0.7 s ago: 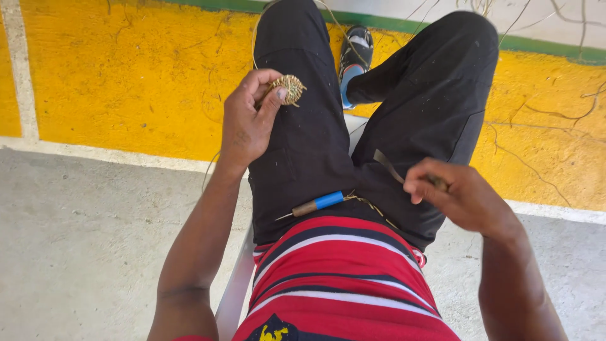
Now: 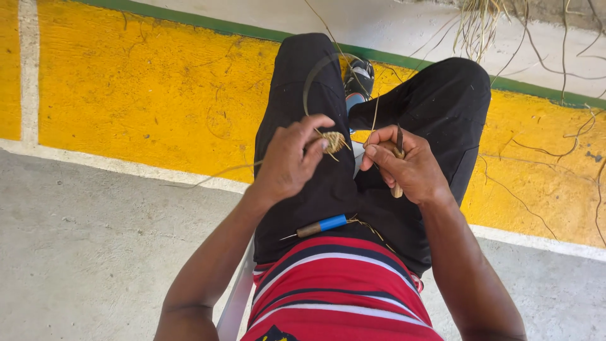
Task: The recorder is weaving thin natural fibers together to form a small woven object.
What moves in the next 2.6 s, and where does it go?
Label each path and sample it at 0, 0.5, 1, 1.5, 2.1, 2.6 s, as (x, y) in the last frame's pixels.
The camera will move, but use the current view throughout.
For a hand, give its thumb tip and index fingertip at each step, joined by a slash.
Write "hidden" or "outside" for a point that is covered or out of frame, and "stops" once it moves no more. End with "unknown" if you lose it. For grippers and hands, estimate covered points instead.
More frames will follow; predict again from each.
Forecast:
small woven fiber piece: (330, 142) (344, 143) stops
small knife with wooden handle: (399, 161) (403, 164) (396, 156) (373, 154) stops
long thin fiber strand: (375, 114) (333, 76) (337, 71) (335, 70) (335, 72) (345, 90)
left hand: (325, 141)/(327, 122) (337, 141)/(334, 124) (338, 140)/(338, 127) (338, 141)/(338, 134) stops
right hand: (371, 147)/(370, 145) (376, 146)/(379, 142) (363, 143)/(371, 138) (349, 145)/(353, 137) stops

